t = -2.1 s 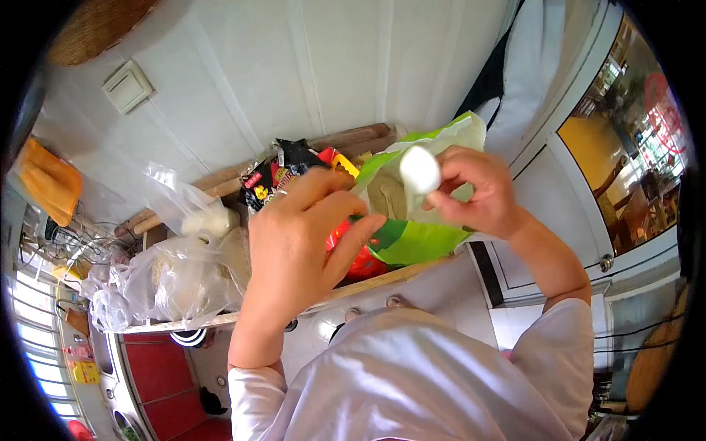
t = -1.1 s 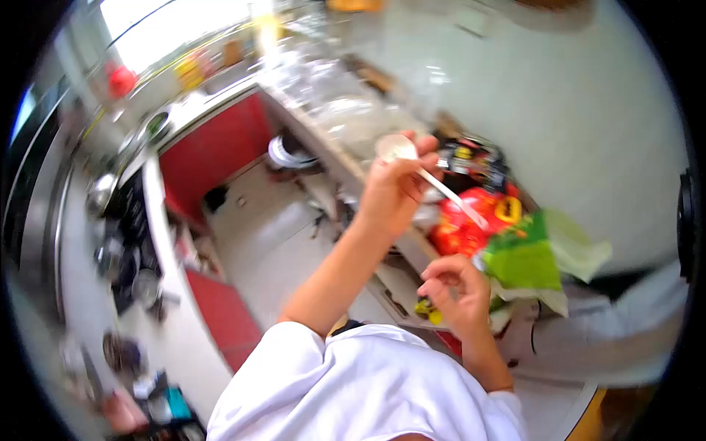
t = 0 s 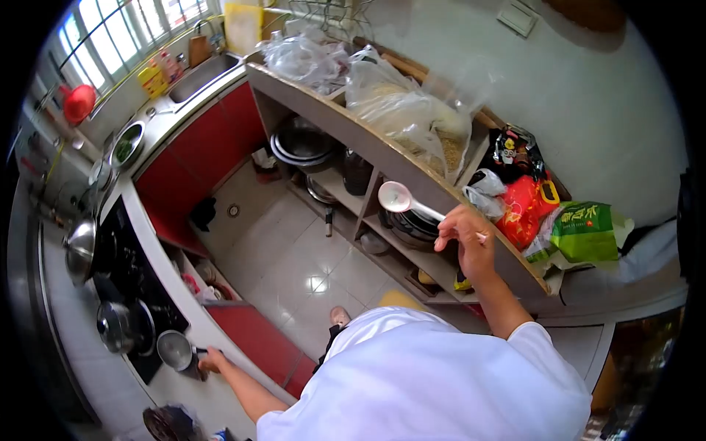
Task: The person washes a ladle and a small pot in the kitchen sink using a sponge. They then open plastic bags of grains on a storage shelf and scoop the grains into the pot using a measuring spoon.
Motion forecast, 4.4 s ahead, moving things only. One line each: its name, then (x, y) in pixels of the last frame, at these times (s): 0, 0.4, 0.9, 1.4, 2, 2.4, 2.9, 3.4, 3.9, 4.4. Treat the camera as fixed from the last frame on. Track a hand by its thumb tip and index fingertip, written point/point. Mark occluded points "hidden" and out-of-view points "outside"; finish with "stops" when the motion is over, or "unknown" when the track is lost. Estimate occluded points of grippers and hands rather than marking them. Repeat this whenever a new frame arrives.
white plastic measuring spoon: (419, 207) (472, 118) (475, 115) (467, 127) (397, 72) (400, 96) (400, 91) (405, 83) (375, 57) (397, 82)
small metal pot with black handle: (174, 349) (179, 345) (254, 159) (311, 64) (321, 54) (316, 56) (328, 47) (335, 30) (337, 22) (318, 36)
left hand: (208, 347)/(203, 360) (203, 351)/(205, 356) (258, 203)/(263, 206) (284, 106)/(292, 108) (283, 104)/(294, 107) (280, 108)/(291, 110) (288, 96)/(300, 102) (297, 83)/(308, 88) (307, 82)/(318, 88) (288, 90)/(299, 95)
right hand: (461, 220)/(442, 229) (513, 139)/(494, 135) (499, 125)/(488, 128) (482, 134)/(477, 138) (405, 80)/(404, 80) (410, 93)/(407, 97) (426, 86)/(416, 91) (435, 80)/(425, 84) (400, 54)/(392, 62) (413, 75)/(407, 81)

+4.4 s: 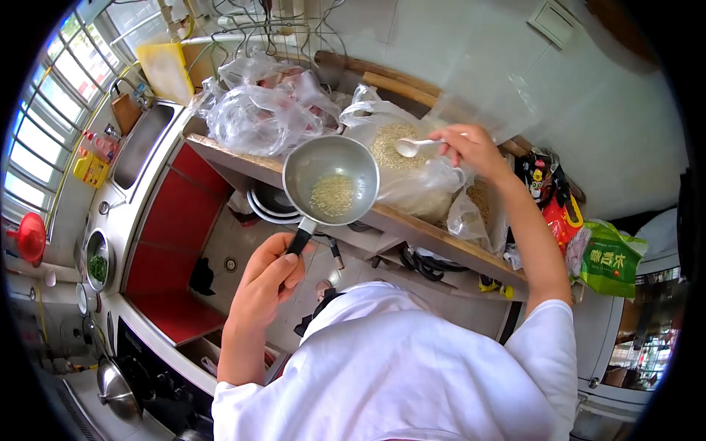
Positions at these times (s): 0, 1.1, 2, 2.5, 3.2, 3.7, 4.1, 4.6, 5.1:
white plastic measuring spoon: (419, 144) (415, 153) (389, 154) (417, 147) (415, 160) (422, 144) (415, 132) (480, 150) (465, 229)
small metal pot with black handle: (331, 181) (335, 184) (362, 178) (338, 178) (329, 176) (342, 173) (360, 169) (359, 168) (393, 169)
left hand: (295, 255)/(313, 250) (298, 260)/(313, 254) (326, 241)/(341, 244) (305, 244)/(320, 245) (296, 246)/(309, 246) (307, 241)/(320, 242) (322, 236)/(337, 235) (319, 237)/(335, 236) (335, 228)/(349, 230)
right hand: (443, 134)/(431, 138) (438, 151)/(436, 155) (433, 167)/(424, 154) (443, 146)/(440, 143) (433, 159)/(434, 160) (446, 143)/(442, 145) (455, 133)/(448, 133) (522, 181)/(518, 163) (489, 241)/(490, 243)

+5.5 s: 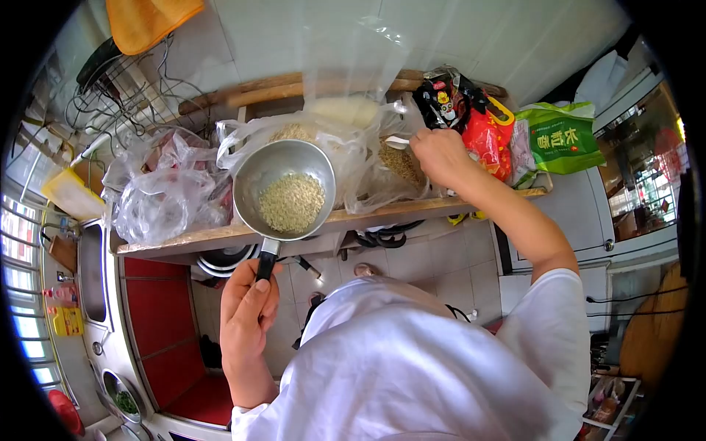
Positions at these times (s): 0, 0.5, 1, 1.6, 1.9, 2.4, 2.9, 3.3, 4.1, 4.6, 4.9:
white plastic measuring spoon: (402, 142) (407, 159) (405, 153) (406, 132) (368, 146) (418, 141) (406, 159) (406, 151) (368, 148) (413, 142) (398, 139)
small metal pot with black handle: (284, 190) (295, 187) (314, 180) (330, 179) (335, 178) (317, 186) (319, 186) (328, 182) (345, 179) (320, 184) (309, 182)
left hand: (262, 279)/(277, 270) (273, 277)/(289, 267) (291, 268)/(304, 259) (308, 256)/(320, 250) (313, 254)/(326, 250) (299, 265)/(315, 259) (301, 266)/(313, 260) (309, 261)/(322, 256) (324, 255)/(336, 250) (311, 269)/(314, 259) (299, 267)/(307, 256)
right hand: (423, 152)/(422, 149) (425, 154)/(424, 156) (428, 148)/(425, 152) (442, 128)/(433, 131) (410, 141)/(401, 136) (447, 137)/(444, 136) (423, 153)/(424, 156) (428, 145)/(425, 148) (414, 148)/(404, 137) (443, 138)/(440, 137) (422, 142)/(420, 139)

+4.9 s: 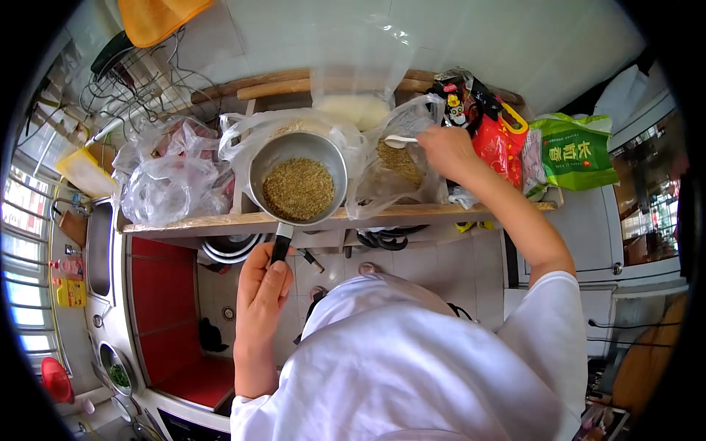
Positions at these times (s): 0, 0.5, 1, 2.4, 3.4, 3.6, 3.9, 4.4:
white plastic measuring spoon: (402, 140) (404, 157) (419, 144) (408, 146) hidden hidden hidden hidden
small metal pot with black handle: (298, 179) (309, 178) (327, 171) (219, 242) (157, 363) (154, 365) (130, 350) (114, 328)
left hand: (281, 261)/(290, 251) (288, 258)/(299, 251) (299, 247)/(310, 242) (240, 313)/(250, 303) (185, 384)/(189, 381) (176, 384)/(182, 381) (149, 369)/(154, 365) (132, 341)/(135, 341)
right hand: (426, 145)/(425, 142) (424, 152)/(423, 153) (448, 142)/(441, 144) (435, 147)/(428, 143) (191, 322)/(184, 325) (184, 342)/(180, 344) (156, 335)/(154, 335) (130, 336)/(135, 341)

